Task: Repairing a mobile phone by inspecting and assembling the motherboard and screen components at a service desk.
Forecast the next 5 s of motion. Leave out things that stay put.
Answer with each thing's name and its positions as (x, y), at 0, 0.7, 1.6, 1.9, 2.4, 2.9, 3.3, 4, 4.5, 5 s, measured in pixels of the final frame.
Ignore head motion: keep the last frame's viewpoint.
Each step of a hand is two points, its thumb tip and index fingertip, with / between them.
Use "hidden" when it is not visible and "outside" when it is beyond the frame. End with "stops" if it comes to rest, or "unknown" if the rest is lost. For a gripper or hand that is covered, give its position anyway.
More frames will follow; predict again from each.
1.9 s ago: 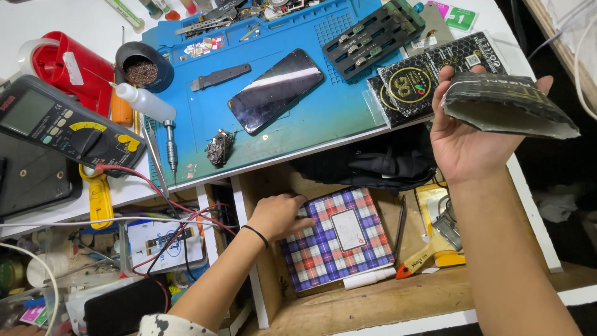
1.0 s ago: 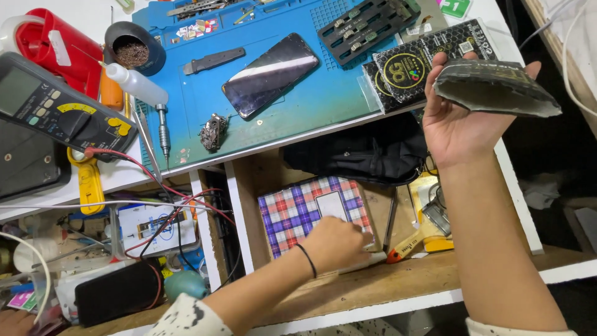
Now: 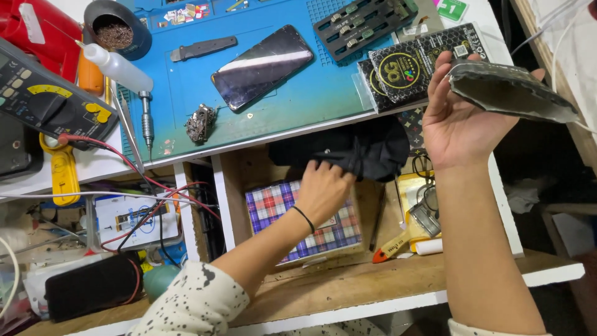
black screen assembly pouch: (509, 90) (505, 91) (494, 97) (477, 97) (459, 88) (470, 99) (447, 59) (347, 103) hidden (352, 4)
plaid notebook: (303, 219) (303, 219) (314, 233) stops
left hand: (342, 180)/(345, 182) (357, 146)/(372, 136) (295, 234)/(305, 193) (317, 193)/(325, 179) (351, 228)/(362, 233) (366, 240)/(369, 245) (360, 233)/(366, 237) (319, 190)/(311, 166) (295, 81)/(298, 67) (302, 27)/(309, 28)
right hand: (540, 80)/(473, 60) (533, 81)/(465, 62) (530, 85)/(464, 63) (521, 75)/(453, 58) (509, 32)/(428, 16) (501, 18)/outside (475, 21)/(386, 1) (396, 74)/(345, 72) (383, 89)/(331, 95) (386, 86)/(334, 89)

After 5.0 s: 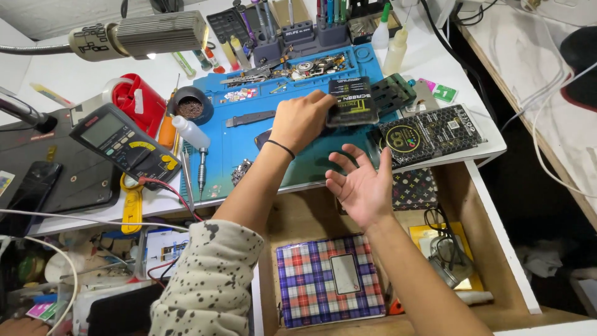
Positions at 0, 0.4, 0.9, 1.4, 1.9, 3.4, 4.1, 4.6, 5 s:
black smartphone: (264, 140) (264, 140) (293, 131) (264, 121) (313, 162) (351, 159) (355, 163) (352, 164) (358, 164)
phone back cover: hidden hidden hidden hidden (324, 159) (357, 156) (358, 159) (353, 158) (352, 154)
left hand: (323, 105)/(328, 105) (295, 154)/(285, 115) (303, 153)/(281, 123) (269, 123)/(264, 128) (297, 155)/(349, 167) (356, 204)/(342, 167) (355, 197)/(345, 171) (354, 189)/(345, 165) (345, 185)/(342, 169)
right hand: (389, 148)/(347, 149) (374, 148)/(336, 157) (379, 148)/(341, 155) (377, 147)/(340, 156) (349, 164)/(350, 166) (388, 147)/(332, 148) (384, 150)/(333, 152) (376, 154)/(331, 154) (382, 153)/(334, 154)

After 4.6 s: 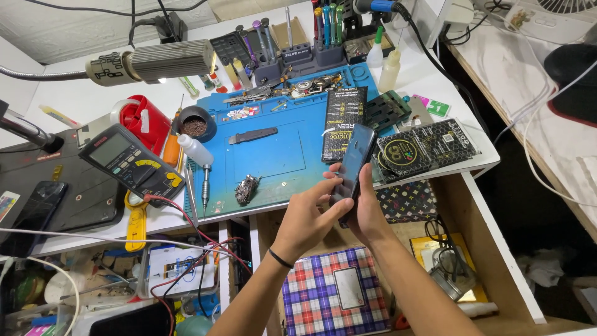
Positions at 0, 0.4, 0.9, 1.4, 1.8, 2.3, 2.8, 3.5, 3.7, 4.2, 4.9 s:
black smartphone: (354, 173) (360, 172) (356, 171) (338, 186) (337, 179) (345, 171) (363, 167) (374, 165) (379, 165) (384, 159) (395, 161)
phone back cover: (354, 170) (352, 166) (331, 162) (295, 177) (286, 172) (283, 166) (270, 157) (287, 135) (299, 137) (296, 143) (296, 143)
black phone midframe: hidden hidden (356, 171) (338, 186) (337, 179) (345, 171) (363, 167) (374, 165) (379, 165) (384, 159) (395, 161)
left hand: (356, 199)/(346, 176) (346, 196)/(343, 180) (325, 187)/(329, 172) (287, 202)/(296, 192) (275, 196)/(284, 190) (273, 194)/(281, 187) (267, 196)/(258, 171) (275, 151)/(281, 137) (285, 151)/(274, 138) (338, 219)/(343, 201) (334, 286)/(333, 276)
right hand: (375, 165)/(332, 166) (381, 165)/(335, 166) (384, 162)/(340, 160) (363, 171)/(327, 167) (360, 165)/(316, 164) (366, 161)/(323, 158) (389, 157)/(340, 149) (397, 154)/(353, 148) (400, 153)/(358, 145) (404, 155)/(367, 141) (415, 155)/(376, 141)

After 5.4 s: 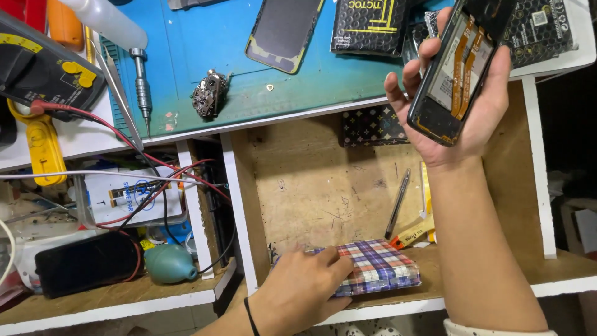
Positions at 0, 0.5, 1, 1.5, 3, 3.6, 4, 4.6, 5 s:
black smartphone: (462, 63) (462, 63) (470, 64) (476, 55) (406, 81) (395, 82) (385, 95) (400, 92) (390, 98)
black phone midframe: (462, 63) (462, 63) (470, 64) (476, 55) (406, 81) (395, 82) (385, 95) (400, 92) (390, 98)
plaid notebook: (347, 269) (328, 249) stops
left hand: (350, 302)/(342, 271) (323, 226)/(334, 204) (320, 185)/(326, 172) (314, 185)/(328, 177) (272, 13)/(269, 16) (314, 70)/(313, 51) (337, 157)/(323, 108) (373, 185)/(348, 126) (377, 188)/(366, 138)
right hand: (501, 51)/(443, 16) (506, 48)/(445, 12) (521, 50)/(453, 10) (524, 44)/(457, 11) (456, 61)/(383, 40) (451, 59)/(367, 46) (445, 73)/(355, 56) (456, 71)/(376, 48) (449, 79)/(368, 60)

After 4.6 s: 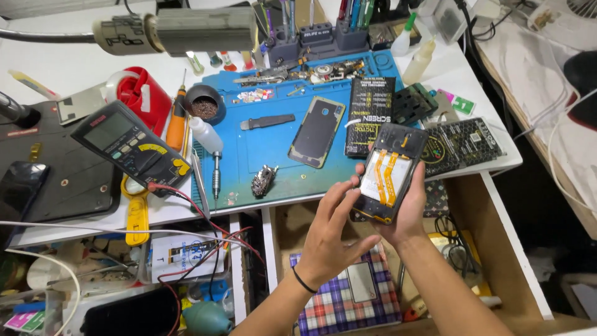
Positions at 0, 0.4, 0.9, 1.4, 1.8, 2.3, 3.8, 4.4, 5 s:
black smartphone: (389, 173) (383, 176) (384, 174) (384, 172) (377, 169) (375, 168) (373, 169) (368, 173) (359, 176)
black phone midframe: (389, 173) (383, 176) (384, 174) (384, 172) (377, 169) (375, 168) (373, 169) (368, 173) (359, 176)
left hand: (379, 234)/(359, 191) (382, 236)/(370, 199) (374, 227)/(364, 199) (373, 224)/(371, 210) (367, 221)/(367, 209) (354, 217)/(358, 205) (362, 219)/(361, 200) (352, 214)/(355, 201) (348, 213)/(345, 191)
right hand: (420, 160)/(371, 148) (416, 165)/(367, 154) (411, 166)/(358, 168) (391, 167)/(363, 171) (366, 174)/(360, 168) (362, 174)/(380, 148) (365, 174)/(373, 152) (366, 175)/(370, 151) (352, 186)/(361, 159)

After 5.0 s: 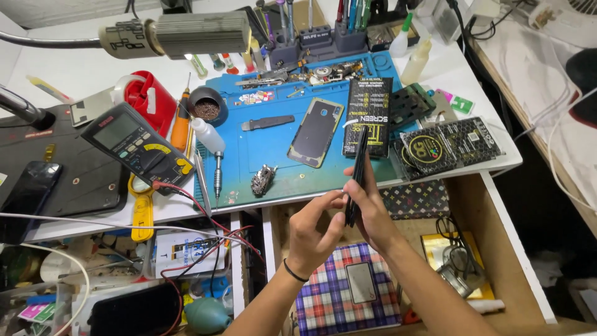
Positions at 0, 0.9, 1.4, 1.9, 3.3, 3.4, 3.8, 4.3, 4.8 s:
black smartphone: (356, 176) (323, 200) (317, 205) (315, 203) (339, 194) (350, 190) (366, 180) stops
black phone midframe: (356, 176) (323, 200) (317, 205) (315, 203) (334, 191) (347, 189) (360, 177) (356, 175) (340, 164)
left hand: (343, 211)/(341, 190) (308, 195)/(287, 155) (307, 195)/(292, 156) (301, 193)/(291, 158) (308, 207)/(277, 171) (324, 211)/(299, 167) (367, 232)/(344, 182) (356, 224)/(342, 183) (332, 206)/(327, 175)
right hand: (349, 186)/(359, 159) (318, 219)/(326, 168) (314, 223)/(315, 179) (312, 222)/(313, 178) (328, 220)/(350, 170) (343, 203)/(334, 179) (372, 181)/(344, 173) (372, 183)/(339, 173) (374, 182)/(347, 168)

